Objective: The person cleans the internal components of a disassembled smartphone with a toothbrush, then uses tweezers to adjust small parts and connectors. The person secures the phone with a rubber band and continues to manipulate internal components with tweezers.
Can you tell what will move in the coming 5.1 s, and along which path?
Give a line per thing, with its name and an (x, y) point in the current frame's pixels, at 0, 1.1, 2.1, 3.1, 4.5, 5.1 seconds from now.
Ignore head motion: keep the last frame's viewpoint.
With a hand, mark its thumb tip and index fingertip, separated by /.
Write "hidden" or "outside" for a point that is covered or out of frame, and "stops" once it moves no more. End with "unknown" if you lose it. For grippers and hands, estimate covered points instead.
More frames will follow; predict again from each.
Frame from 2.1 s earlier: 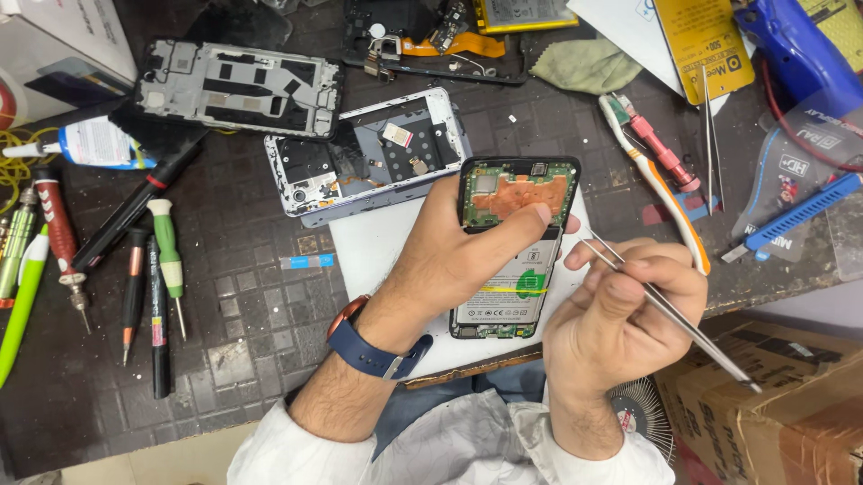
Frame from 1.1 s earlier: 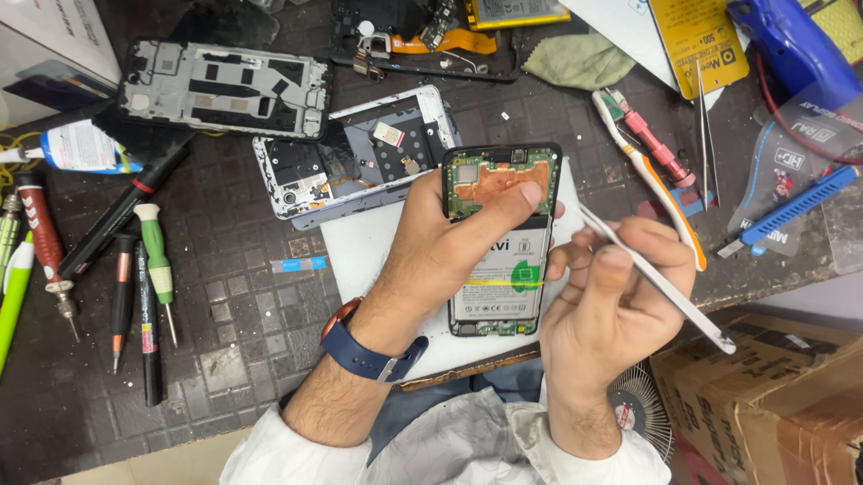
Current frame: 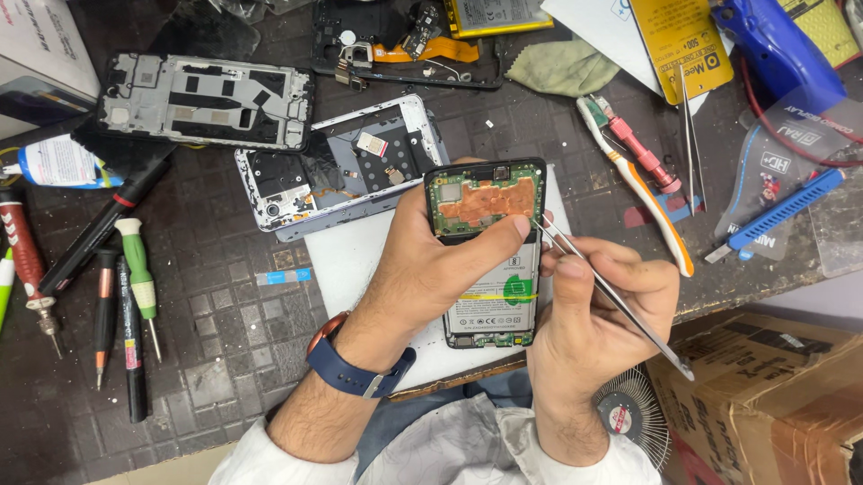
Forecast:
silver metal tweezers: (611, 295) (640, 319) (663, 287) (626, 281) (575, 394) (566, 394)
left hand: (520, 223)/(520, 205) (508, 218)/(520, 202) (511, 200)/(537, 201) (498, 184)/(522, 179) stops
right hand: (570, 257)/(603, 273) (616, 289)/(626, 277) (635, 266)/(642, 254) (606, 282)/(609, 272) (544, 378)/(561, 364) (535, 376)/(548, 357)

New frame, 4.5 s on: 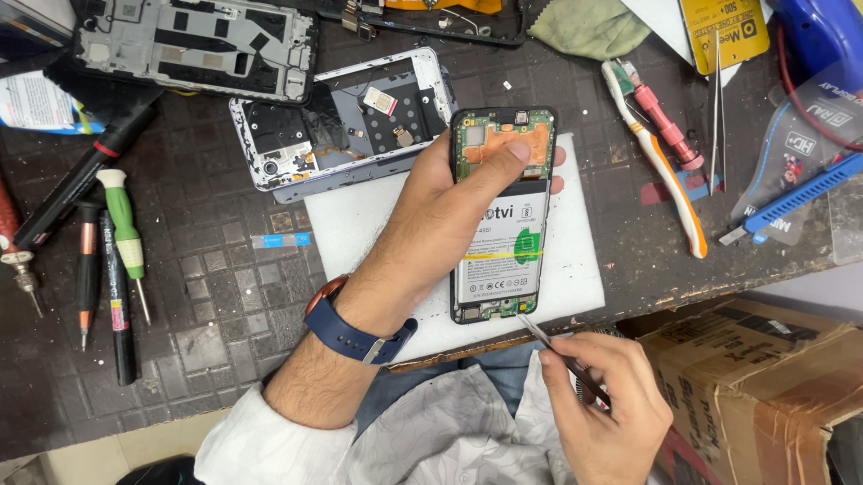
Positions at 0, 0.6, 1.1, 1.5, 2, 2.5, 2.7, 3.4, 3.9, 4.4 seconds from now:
silver metal tweezers: (577, 372) (568, 371) (558, 364) (555, 364) (552, 364) (556, 377) (539, 377) (561, 388) (579, 398) (669, 168)
left hand: (520, 150)/(539, 146) (519, 148)/(541, 140) (522, 146)/(547, 139) (520, 143)/(547, 139) (520, 143)/(547, 135) (514, 140)/(540, 137) (514, 142)/(540, 141) (514, 142)/(540, 138) (511, 145)/(536, 144) (502, 133)/(537, 149)
right hand: (546, 354)/(566, 341) (537, 352)/(552, 334) (534, 346)/(550, 331) (531, 344)/(552, 330) (530, 344)/(552, 331) (520, 363)/(538, 329) (510, 363)/(521, 317) (517, 365)/(512, 307) (574, 388)/(561, 366) (704, 191)/(691, 177)

